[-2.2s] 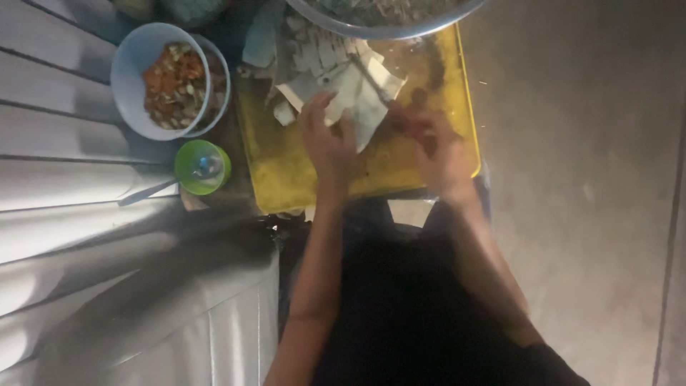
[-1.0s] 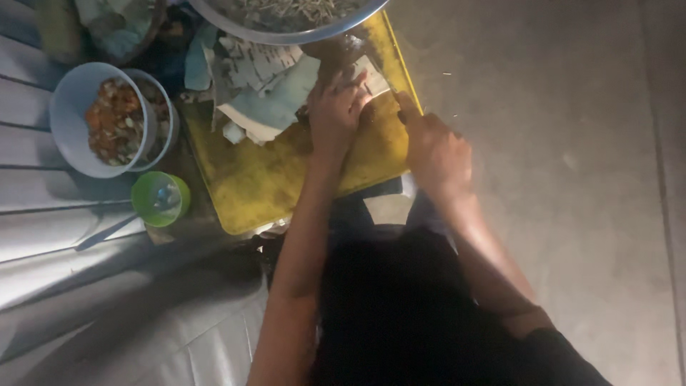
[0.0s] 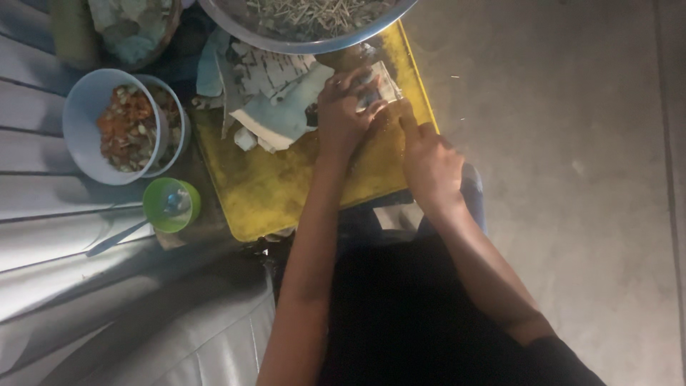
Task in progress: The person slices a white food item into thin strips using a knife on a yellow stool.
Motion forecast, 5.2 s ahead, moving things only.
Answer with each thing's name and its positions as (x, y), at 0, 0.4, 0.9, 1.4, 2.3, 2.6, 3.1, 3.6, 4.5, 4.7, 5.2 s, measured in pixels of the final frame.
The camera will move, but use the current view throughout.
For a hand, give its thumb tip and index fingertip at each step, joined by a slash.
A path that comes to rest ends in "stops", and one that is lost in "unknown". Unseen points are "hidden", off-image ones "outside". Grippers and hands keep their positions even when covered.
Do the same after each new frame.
kitchen knife: (398, 99) (400, 96) (413, 113) (418, 108) (403, 97) (417, 121) (419, 107) (406, 98) (412, 107) (418, 116) (426, 125)
right hand: (414, 136)/(408, 105) (411, 130)/(409, 96) (430, 147)/(424, 117) (442, 146)/(430, 116) (414, 131)/(413, 98) (442, 158)/(427, 137) (442, 147)/(430, 111) (424, 136)/(414, 93) (430, 150)/(418, 108) (436, 151)/(422, 114) (452, 167)/(437, 130)

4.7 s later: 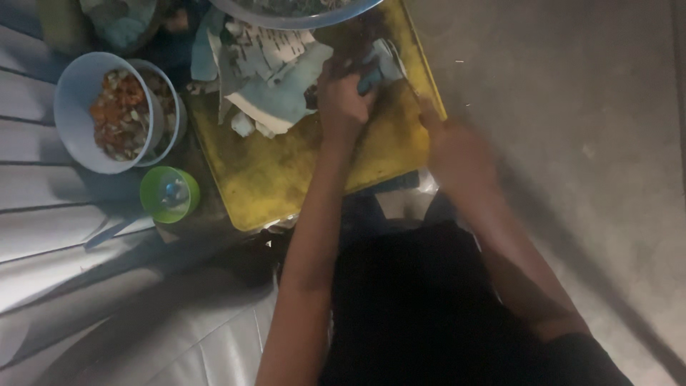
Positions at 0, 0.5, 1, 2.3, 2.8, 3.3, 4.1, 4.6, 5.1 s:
kitchen knife: (418, 99) (427, 107) (405, 75) (423, 102) (403, 74) (398, 69) (405, 80) (419, 99) (421, 98)
right hand: (438, 134)/(422, 96) (455, 150)/(438, 112) (423, 110)/(411, 70) (450, 141)/(432, 110) (427, 109)/(417, 71) (421, 106)/(407, 67) (418, 111)/(415, 77) (443, 130)/(433, 117) (446, 127)/(431, 101)

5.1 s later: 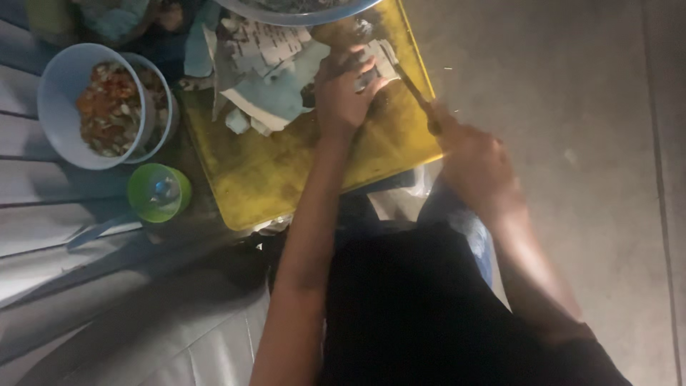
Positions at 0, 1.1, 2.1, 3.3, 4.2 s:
kitchen knife: (422, 102) (402, 73) (405, 76) (407, 79) (400, 75)
right hand: (446, 130)/(432, 105) (420, 102)/(416, 72) (426, 106)/(416, 80) (426, 114)/(417, 78) (414, 111)/(410, 75)

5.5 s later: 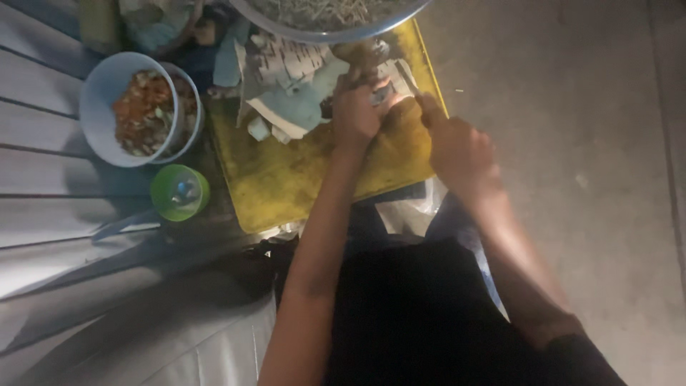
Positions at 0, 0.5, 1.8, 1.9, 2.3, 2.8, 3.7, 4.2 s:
kitchen knife: (416, 94) (411, 86) (430, 123) (431, 124) (418, 90) (411, 84) (410, 88) (423, 106)
right hand: (436, 125)/(425, 92) (420, 124)/(419, 88) (445, 157)/(439, 124) (453, 156)/(440, 122) (443, 132)/(427, 90) (432, 120)/(419, 87) (425, 121)/(417, 94) (438, 135)/(431, 106)

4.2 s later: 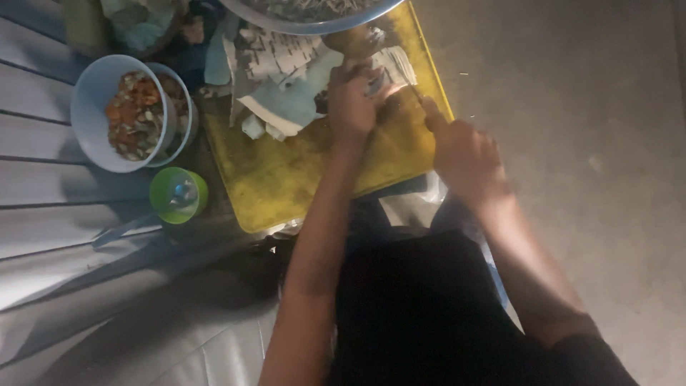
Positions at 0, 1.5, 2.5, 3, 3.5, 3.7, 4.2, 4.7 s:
kitchen knife: (421, 100) (408, 81) (413, 89) (422, 105) (436, 115) (428, 99) (408, 81) (409, 84)
right hand: (439, 130)/(430, 99) (426, 117)/(415, 80) (432, 118)/(422, 90) (446, 133)/(431, 109) (462, 151)/(446, 123) (453, 126)/(435, 101) (427, 116)/(418, 81) (414, 116)/(417, 83)

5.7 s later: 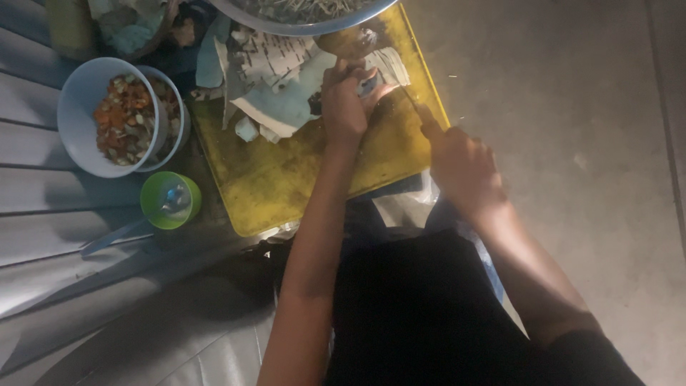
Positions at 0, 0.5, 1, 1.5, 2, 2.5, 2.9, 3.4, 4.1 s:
kitchen knife: (415, 105) (429, 118) (407, 87) (402, 82) (400, 83) (400, 80) (404, 83) (410, 95) (433, 119)
right hand: (433, 135)/(421, 98) (453, 154)/(438, 126) (430, 122)/(418, 89) (423, 118)/(410, 83) (422, 117)/(407, 82) (418, 116)/(409, 79) (423, 118)/(413, 86) (428, 125)/(417, 90) (455, 150)/(436, 119)

